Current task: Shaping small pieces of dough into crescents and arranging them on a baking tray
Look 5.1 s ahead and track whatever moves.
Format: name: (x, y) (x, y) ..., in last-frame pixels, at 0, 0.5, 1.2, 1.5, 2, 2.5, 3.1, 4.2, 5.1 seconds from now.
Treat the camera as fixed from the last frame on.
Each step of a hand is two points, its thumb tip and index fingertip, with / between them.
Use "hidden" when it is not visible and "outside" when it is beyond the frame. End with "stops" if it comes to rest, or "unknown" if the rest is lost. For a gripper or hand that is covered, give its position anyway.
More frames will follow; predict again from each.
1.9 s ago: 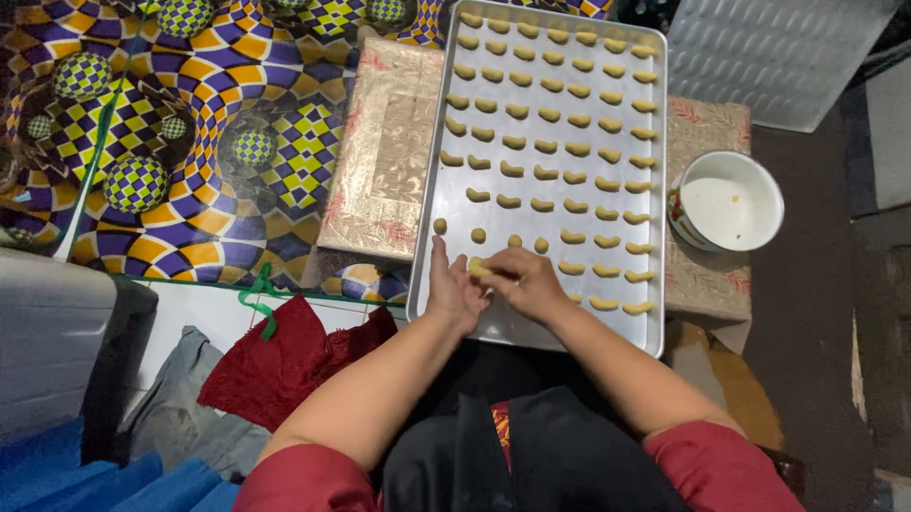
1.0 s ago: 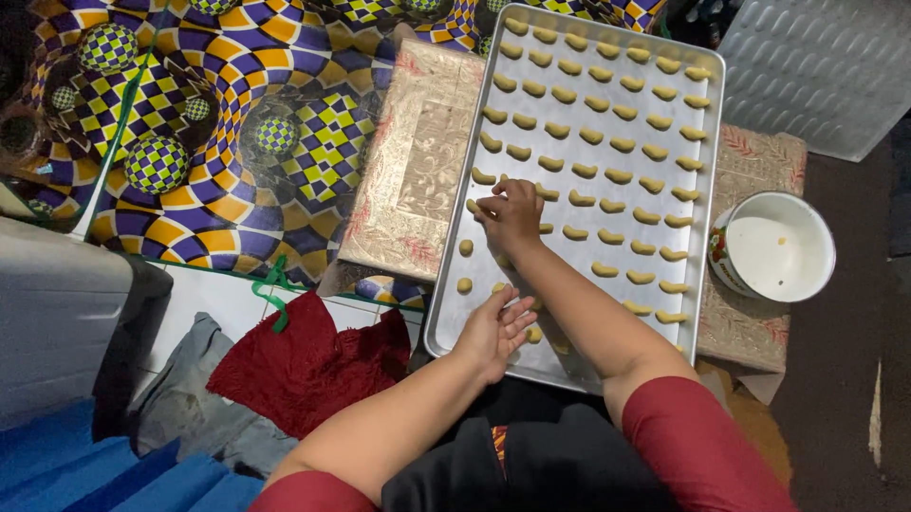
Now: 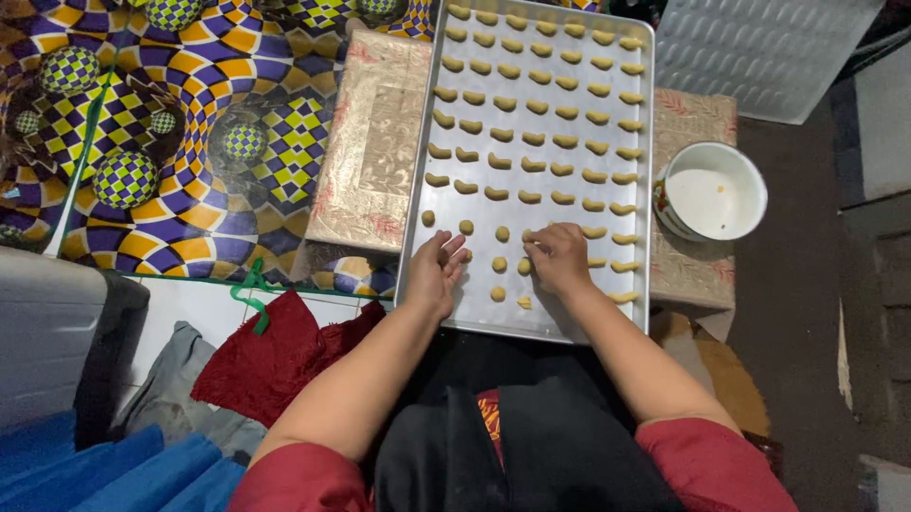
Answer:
small yellow dough ball: (528, 236) (510, 221) (470, 296) hidden hidden hidden hidden hidden hidden
left hand: (442, 231)/(452, 234) (461, 244)/(475, 249) (453, 228)/(497, 246) (426, 225)/(494, 239) (443, 237)/(500, 260) (526, 279)/(502, 255) (431, 234)/(504, 243) (485, 269)/(497, 247) (430, 235)/(490, 242)
right hand: (525, 247)/(527, 237) (516, 232)/(517, 219) (475, 262)/(465, 226) (448, 291)/(467, 229) (464, 275)/(484, 219) (434, 334)/(459, 246) (456, 282)/(489, 221) (447, 302)/(474, 239) (439, 339)/(467, 251)

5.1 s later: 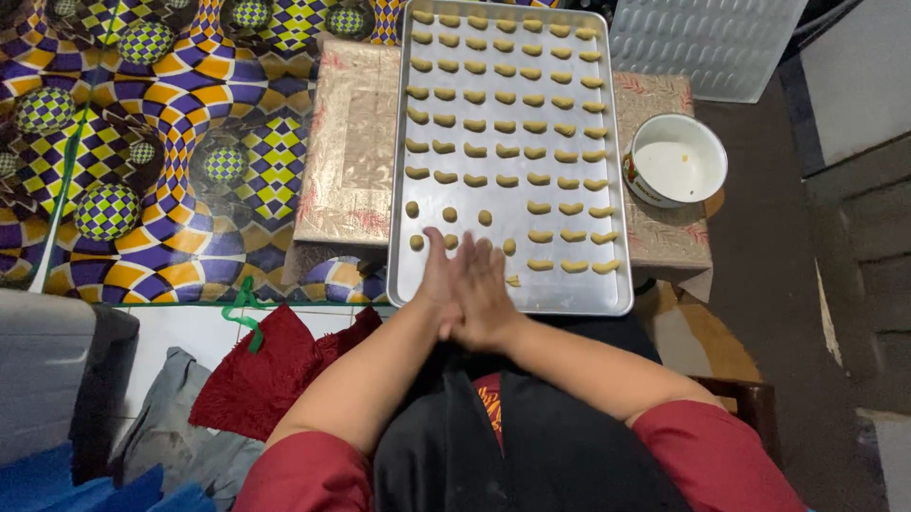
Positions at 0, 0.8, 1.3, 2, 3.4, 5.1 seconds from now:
left hand: (428, 228)/(485, 234) (441, 241)/(480, 236) (418, 225)/(489, 227) (431, 230)/(499, 239) (422, 220)/(482, 226) (423, 218)/(472, 231)
right hand: (438, 330)/(463, 245) (428, 349)/(447, 253) (444, 309)/(469, 233) stops

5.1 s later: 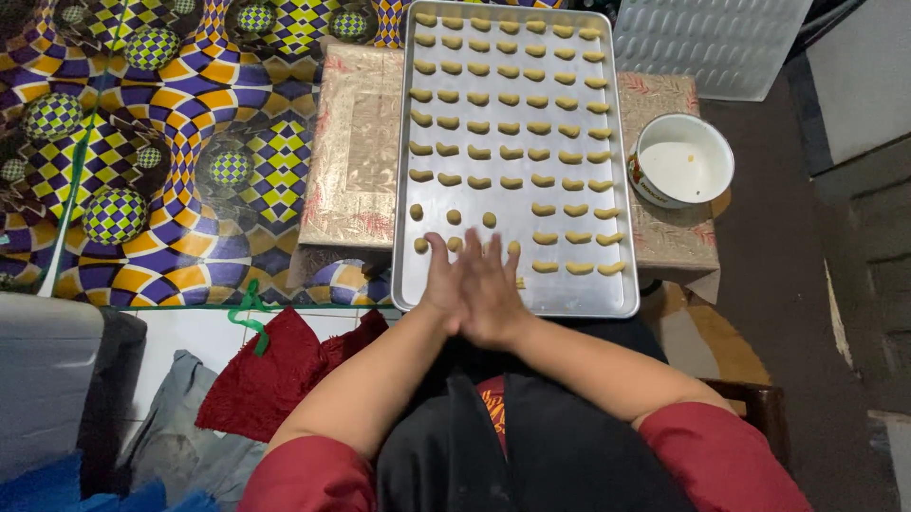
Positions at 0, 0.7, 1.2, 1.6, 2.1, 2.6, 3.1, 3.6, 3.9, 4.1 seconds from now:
left hand: (430, 220)/(478, 233) (432, 230)/(489, 221) (434, 228)/(494, 225) (451, 229)/(501, 235) (431, 222)/(493, 220) (446, 235)/(501, 248) (444, 257)/(507, 244) (445, 228)/(495, 228) (446, 228)/(511, 253) (429, 230)/(495, 238)
right hand: (450, 315)/(455, 247) (441, 319)/(467, 238) (451, 301)/(477, 228) (447, 306)/(462, 229) (458, 274)/(490, 212) (463, 257)/(498, 202) (460, 275)/(490, 213) (448, 313)/(477, 233) (451, 273)/(486, 215) (437, 341)/(460, 248)

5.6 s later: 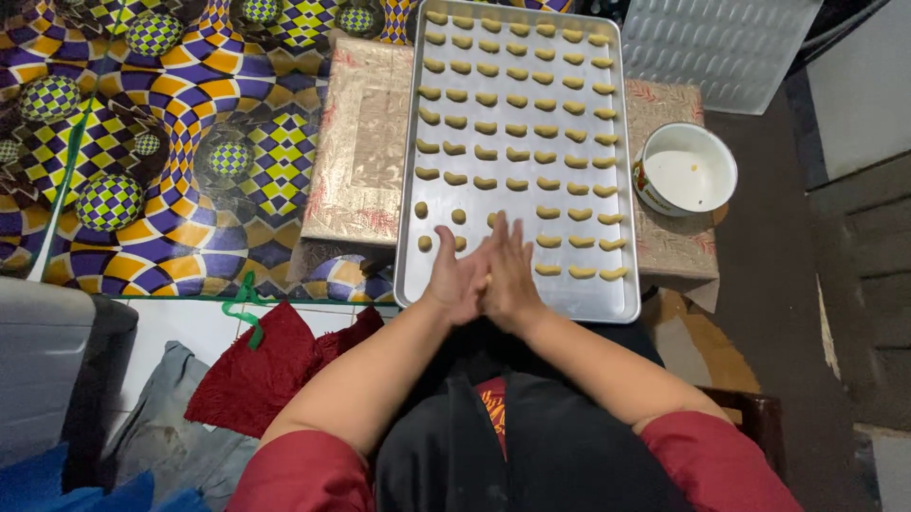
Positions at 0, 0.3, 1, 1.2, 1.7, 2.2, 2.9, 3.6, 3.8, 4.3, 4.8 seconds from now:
left hand: (433, 221)/(506, 224) (433, 224)/(490, 233) (455, 253)/(499, 250) (453, 221)/(502, 234) (444, 225)/(512, 237) (453, 233)/(530, 253) (455, 232)/(505, 235) (465, 237)/(522, 255) (447, 222)/(512, 241) (443, 226)/(510, 230) (448, 228)/(522, 246)
right hand: (472, 282)/(491, 225) (451, 334)/(466, 250) (476, 282)/(487, 221) (455, 318)/(466, 241) (467, 291)/(478, 237) (486, 287)/(500, 219) (455, 318)/(470, 250) (471, 281)/(500, 222) (462, 318)/(474, 249) (476, 289)/(494, 236) (488, 279)/(499, 232)

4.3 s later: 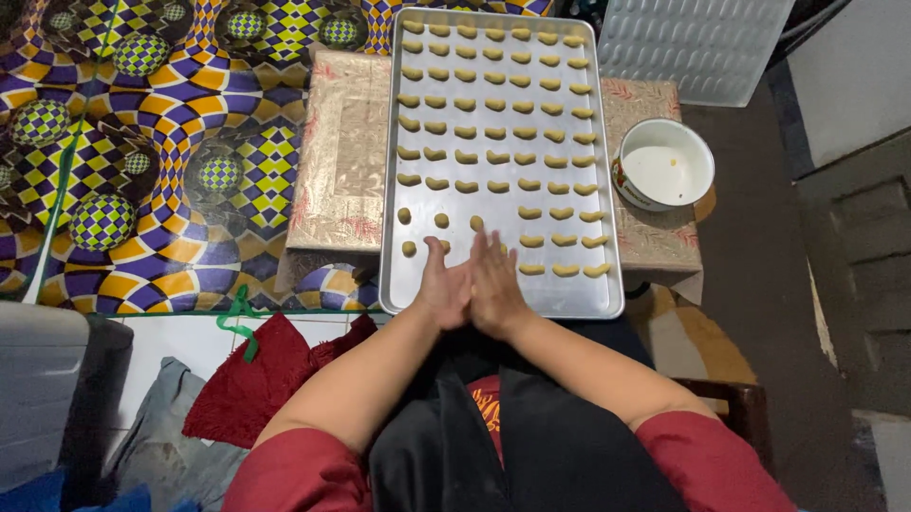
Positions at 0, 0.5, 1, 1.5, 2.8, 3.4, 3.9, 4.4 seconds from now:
left hand: (425, 230)/(492, 232) (429, 232)/(504, 247) (428, 235)/(508, 253) (436, 237)/(502, 244) (437, 226)/(511, 245) (423, 228)/(482, 242) (416, 227)/(490, 239) (422, 228)/(496, 237)
right hand: (460, 291)/(476, 238) (471, 281)/(480, 234) (464, 278)/(488, 224) (455, 286)/(473, 231) (438, 301)/(466, 232) (447, 322)/(454, 254) (454, 297)/(473, 241) (467, 282)/(482, 231)

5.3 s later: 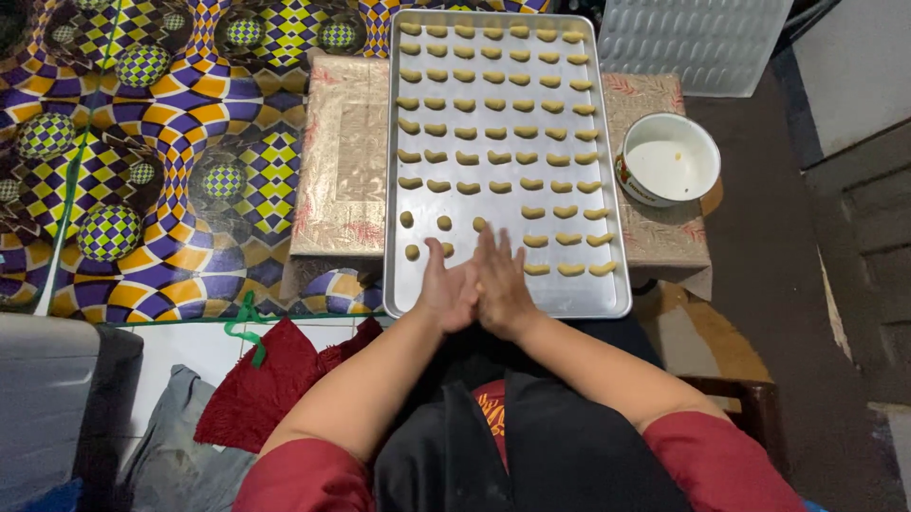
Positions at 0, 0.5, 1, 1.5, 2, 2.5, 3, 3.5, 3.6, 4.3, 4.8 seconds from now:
left hand: (423, 234)/(502, 243) (427, 223)/(513, 249) (421, 236)/(499, 244) (433, 234)/(492, 260) (432, 308)/(465, 243) (429, 230)/(500, 243) (434, 233)/(501, 242) (432, 238)/(509, 253) (443, 243)/(507, 265) (423, 232)/(499, 240) (425, 228)/(503, 240)
right hand: (464, 298)/(476, 240) (463, 288)/(473, 236) (451, 292)/(473, 223) (444, 300)/(454, 243) (451, 304)/(467, 240) (450, 316)/(469, 246) (458, 289)/(484, 232) (465, 277)/(494, 220) (453, 284)/(482, 226) (462, 289)/(479, 237) (470, 277)/(487, 227)

